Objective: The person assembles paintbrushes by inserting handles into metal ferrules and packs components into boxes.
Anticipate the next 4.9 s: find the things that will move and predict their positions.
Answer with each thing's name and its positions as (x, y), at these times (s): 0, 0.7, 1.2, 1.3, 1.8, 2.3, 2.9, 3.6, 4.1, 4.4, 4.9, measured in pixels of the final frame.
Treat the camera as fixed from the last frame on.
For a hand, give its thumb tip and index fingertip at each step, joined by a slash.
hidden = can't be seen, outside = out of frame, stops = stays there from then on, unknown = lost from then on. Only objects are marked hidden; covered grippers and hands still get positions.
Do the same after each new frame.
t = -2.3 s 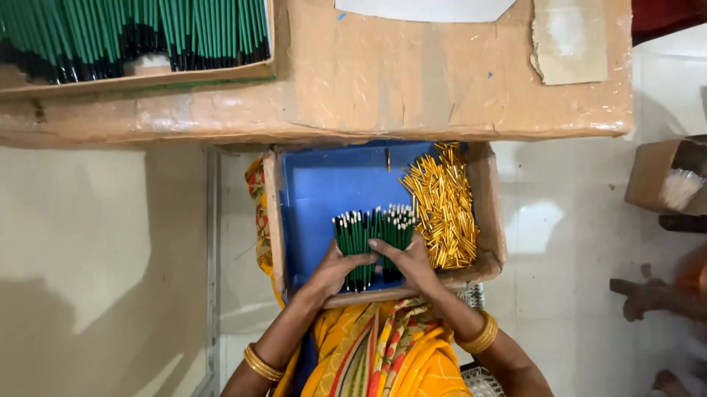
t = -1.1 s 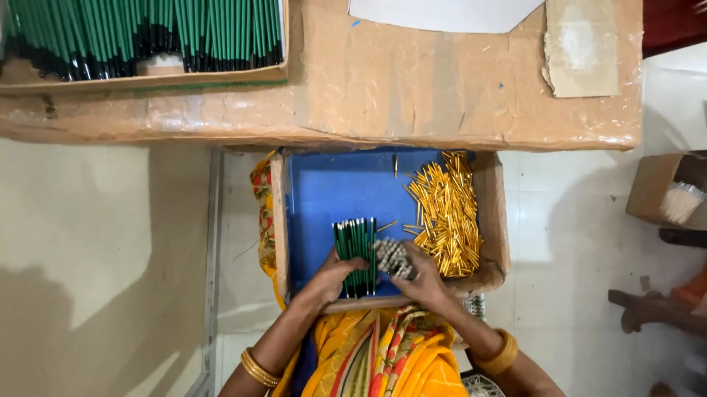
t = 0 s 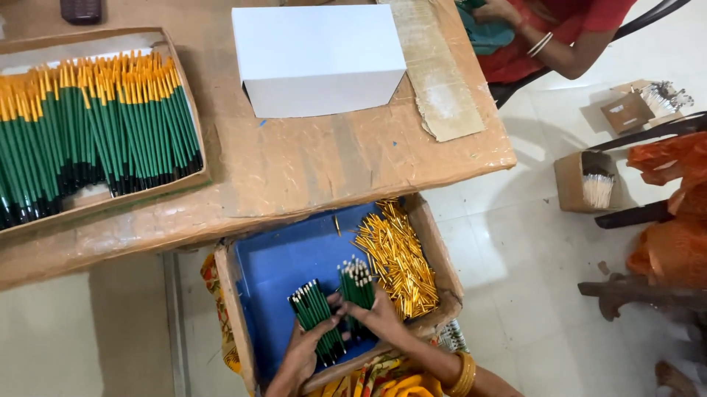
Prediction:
bunch of green brush handles: (357, 289) (410, 313) (475, 342) (493, 350) (378, 295) (336, 354) (344, 291) (347, 346) (357, 295) (350, 333) (354, 295)
left hand: (334, 320)/(333, 302) (330, 318)/(333, 303) (331, 322)/(332, 306) (330, 319)/(328, 306) (325, 318)/(326, 304) (327, 311)/(330, 306) (338, 321)/(334, 305) (328, 336)/(334, 300) (329, 325)/(329, 293) stops
right hand: (344, 306)/(341, 297) outside (513, 370)/(507, 360) (470, 361)/(474, 357) (366, 315)/(373, 305) (344, 337)/(327, 324) (328, 310)/(329, 303) (351, 333)/(334, 324) (339, 308)/(334, 296) (340, 338)/(339, 306) (340, 307)/(337, 291)

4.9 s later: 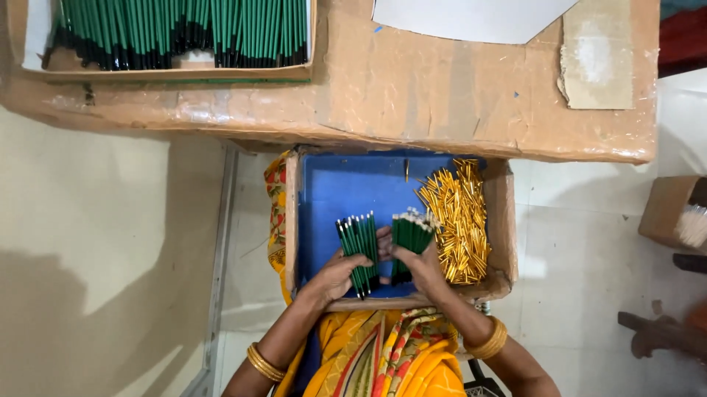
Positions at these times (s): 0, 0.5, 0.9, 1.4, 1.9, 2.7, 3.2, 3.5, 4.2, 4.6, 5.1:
bunch of green brush handles: (409, 240) (387, 241) (408, 236) (381, 287) (400, 276) (415, 245) (410, 242) (406, 234) (396, 243) (406, 240) (395, 240)
bunch of green brush handles: (360, 253) (356, 252) (357, 254) (367, 242) (366, 250) (370, 253) (372, 246) (375, 244) (368, 224) hidden hidden
left hand: (372, 261)/(384, 231) (370, 265)/(374, 240) (371, 257)/(379, 232) (371, 264)/(386, 240) (378, 261)/(390, 236) (370, 254)/(389, 233) (382, 258)/(398, 223) (381, 257)/(398, 229) (378, 234)/(392, 221) (367, 235)/(382, 231) (400, 209)/(385, 157)
right hand: (392, 247)/(392, 231) (369, 253)/(373, 238) (389, 248)/(387, 230) (384, 280)/(380, 257) (376, 278)/(383, 256) (399, 261)/(396, 244) (381, 265)/(392, 242) (386, 248)/(388, 236) (384, 263)/(393, 230) (389, 254)/(394, 238) (379, 258)/(381, 245)

